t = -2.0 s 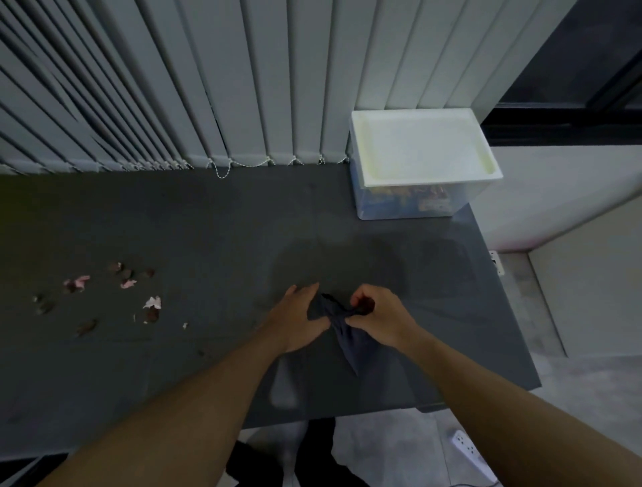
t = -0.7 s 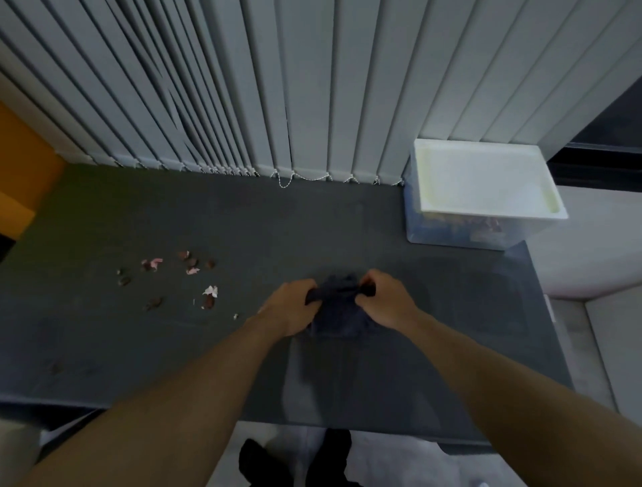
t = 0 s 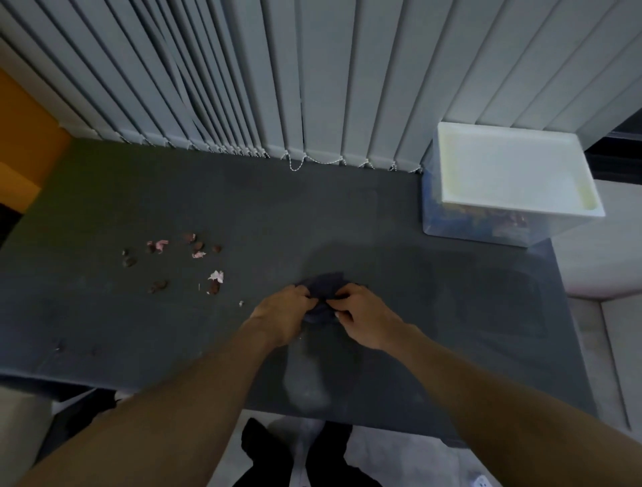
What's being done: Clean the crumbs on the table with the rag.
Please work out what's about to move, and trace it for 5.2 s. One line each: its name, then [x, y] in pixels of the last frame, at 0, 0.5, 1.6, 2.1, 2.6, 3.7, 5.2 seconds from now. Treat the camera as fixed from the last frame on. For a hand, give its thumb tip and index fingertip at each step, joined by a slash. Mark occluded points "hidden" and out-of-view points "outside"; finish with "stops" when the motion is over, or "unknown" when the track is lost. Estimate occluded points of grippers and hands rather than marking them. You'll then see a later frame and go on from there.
dark blue rag: [324, 296] [292, 340] hidden hidden hidden hidden hidden
trash bin with black liner: [85, 414] [85, 414] [85, 414] [85, 414] [74, 432] [113, 434] outside
left hand: [298, 325]/[315, 307] [269, 347]/[280, 326] outside outside [18, 459]/[16, 456] [64, 473]/[53, 475] outside
right hand: [337, 313]/[327, 305] [301, 334]/[299, 321] outside outside [49, 430]/[73, 405] [107, 427]/[111, 401] outside

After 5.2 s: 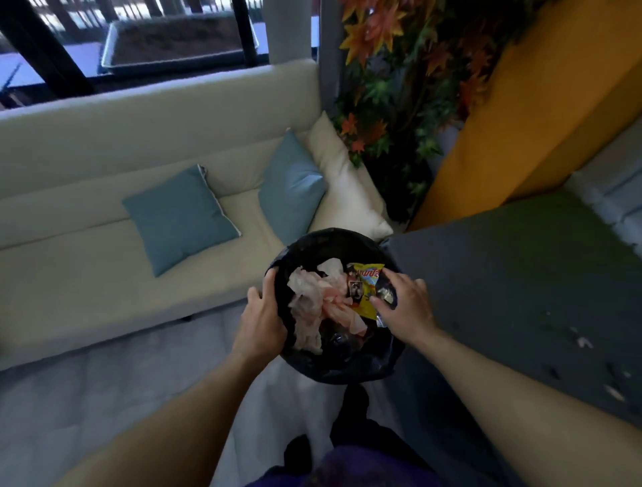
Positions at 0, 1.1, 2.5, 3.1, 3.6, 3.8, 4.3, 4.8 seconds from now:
dark blue rag: hidden outside outside outside outside outside [568, 456] [584, 416]
trash bin with black liner: [335, 305] [386, 414] [415, 444] [416, 446] [419, 442] [423, 442] [423, 438] [423, 435]
left hand: [278, 311]/[278, 267] [351, 435]/[334, 379] [417, 450]/[398, 399] [416, 440]/[401, 398] [418, 430]/[404, 388] [428, 430]/[410, 389] [426, 430]/[409, 384] [431, 416]/[414, 372]
right hand: [372, 296]/[385, 270] [446, 417]/[465, 378] outside [540, 483]/[537, 462] outside outside [533, 463]/[521, 438] [547, 421]/[547, 407]

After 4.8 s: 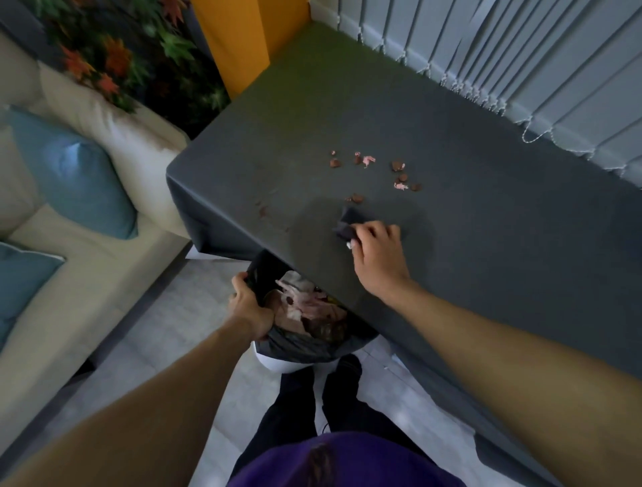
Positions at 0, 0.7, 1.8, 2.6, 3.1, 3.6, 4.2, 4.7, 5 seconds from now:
dark blue rag: [351, 223] [340, 194] [373, 197] [436, 201] [428, 154] [384, 144] [339, 182] [365, 195] [358, 215]
trash bin with black liner: [306, 314] [305, 312] [305, 312] [307, 309] [302, 301] [297, 297] [298, 297] [304, 307] [307, 311]
brown and pink crumbs: [377, 171] [377, 171] [377, 171] [377, 171] [377, 171] [377, 171] [353, 233] [356, 234] [347, 239]
left hand: [274, 302]/[248, 276] [270, 297]/[247, 272] [270, 297]/[248, 271] [272, 295]/[252, 267] [264, 289]/[248, 257] [262, 282]/[248, 251] [262, 285]/[248, 254] [267, 296]/[250, 266] [272, 306]/[253, 277]
right hand: [356, 242]/[356, 231] [354, 206]/[351, 196] [374, 208]/[380, 205] [435, 207]/[443, 212] [429, 163]/[430, 170] [393, 158]/[391, 170] [357, 181]/[355, 188] [383, 210]/[383, 202] [364, 231]/[373, 235]

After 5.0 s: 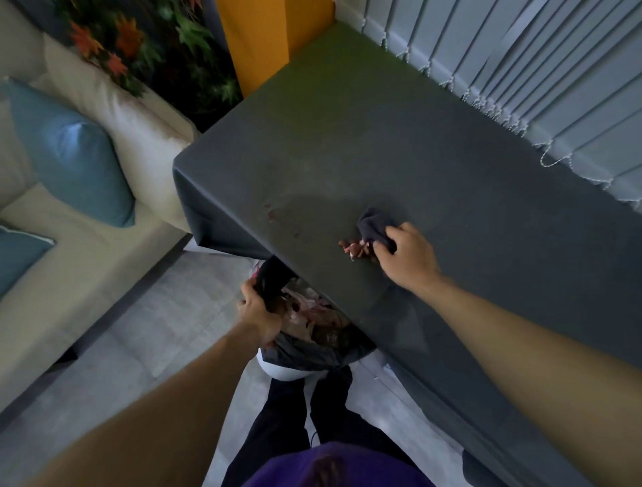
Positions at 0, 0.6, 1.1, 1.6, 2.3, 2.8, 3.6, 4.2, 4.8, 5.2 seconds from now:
dark blue rag: [376, 228] [337, 290] [355, 219] [318, 316] [350, 242] [318, 327] [350, 294] [337, 321] [375, 289] [364, 291]
trash bin with black liner: [311, 321] [315, 326] [313, 322] [309, 325] [308, 324] [300, 322] [306, 325] [308, 328] [332, 344] [327, 341]
brown and pink crumbs: [357, 249] [322, 306] hidden hidden hidden hidden hidden hidden hidden hidden
left hand: [275, 313]/[257, 281] [283, 322]/[258, 286] [279, 317]/[257, 285] [281, 320]/[262, 287] [268, 317]/[252, 286] [271, 321]/[253, 282] [268, 319]/[250, 292] [273, 320]/[254, 295] [291, 341]/[271, 308] [290, 327]/[275, 299]
right hand: [376, 243]/[385, 247] [343, 306]/[347, 291] [363, 236]/[366, 229] [330, 314]/[330, 313] [361, 248]/[361, 237] [330, 329]/[317, 325] [365, 289]/[366, 292] [353, 318]/[337, 307] [392, 289]/[387, 291] [365, 314]/[352, 297]

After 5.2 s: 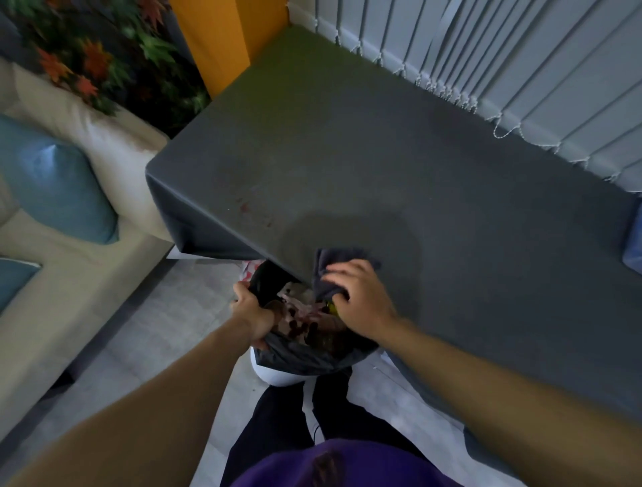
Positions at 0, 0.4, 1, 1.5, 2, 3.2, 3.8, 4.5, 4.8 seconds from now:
dark blue rag: [336, 269] [349, 186] [351, 150] [274, 270] [282, 312] [347, 202] stops
trash bin with black liner: [308, 322] [276, 301] [275, 301] [276, 310] [281, 316] [231, 320] [148, 306] [146, 293] [163, 304]
left hand: [270, 312]/[255, 288] [235, 283]/[215, 268] [227, 277]/[216, 255] [234, 300]/[220, 274] [234, 320]/[217, 299] [118, 397]/[97, 358] outside [37, 343]/[5, 312] [74, 339]/[53, 315]
right hand: [339, 291]/[326, 277] [352, 202]/[348, 191] [350, 163]/[350, 156] [283, 283]/[276, 274] [280, 298]/[293, 294] [247, 306]/[243, 292] [137, 304]/[125, 267] [117, 268]/[117, 235] [136, 279]/[140, 251]

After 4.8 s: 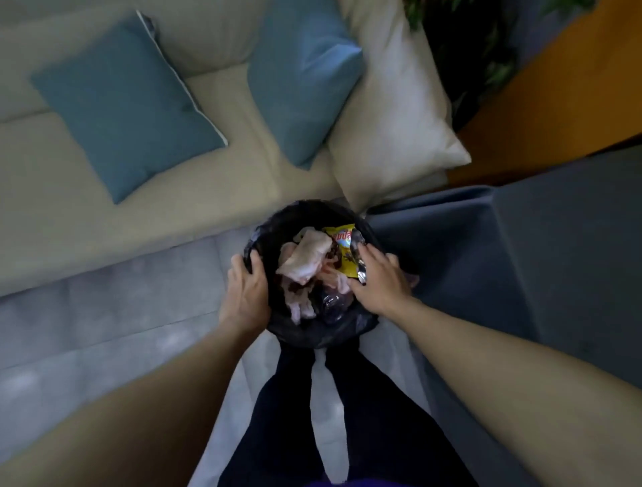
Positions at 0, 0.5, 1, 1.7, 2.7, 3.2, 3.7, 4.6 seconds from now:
left hand: [257, 296]/[250, 253] [280, 285]/[275, 249] [288, 290]/[283, 255] [295, 241]/[286, 203] [637, 357]/outside outside outside outside
right hand: [346, 275]/[362, 239] [333, 268]/[348, 247] [333, 272]/[349, 251] [334, 234]/[349, 211] outside outside outside outside

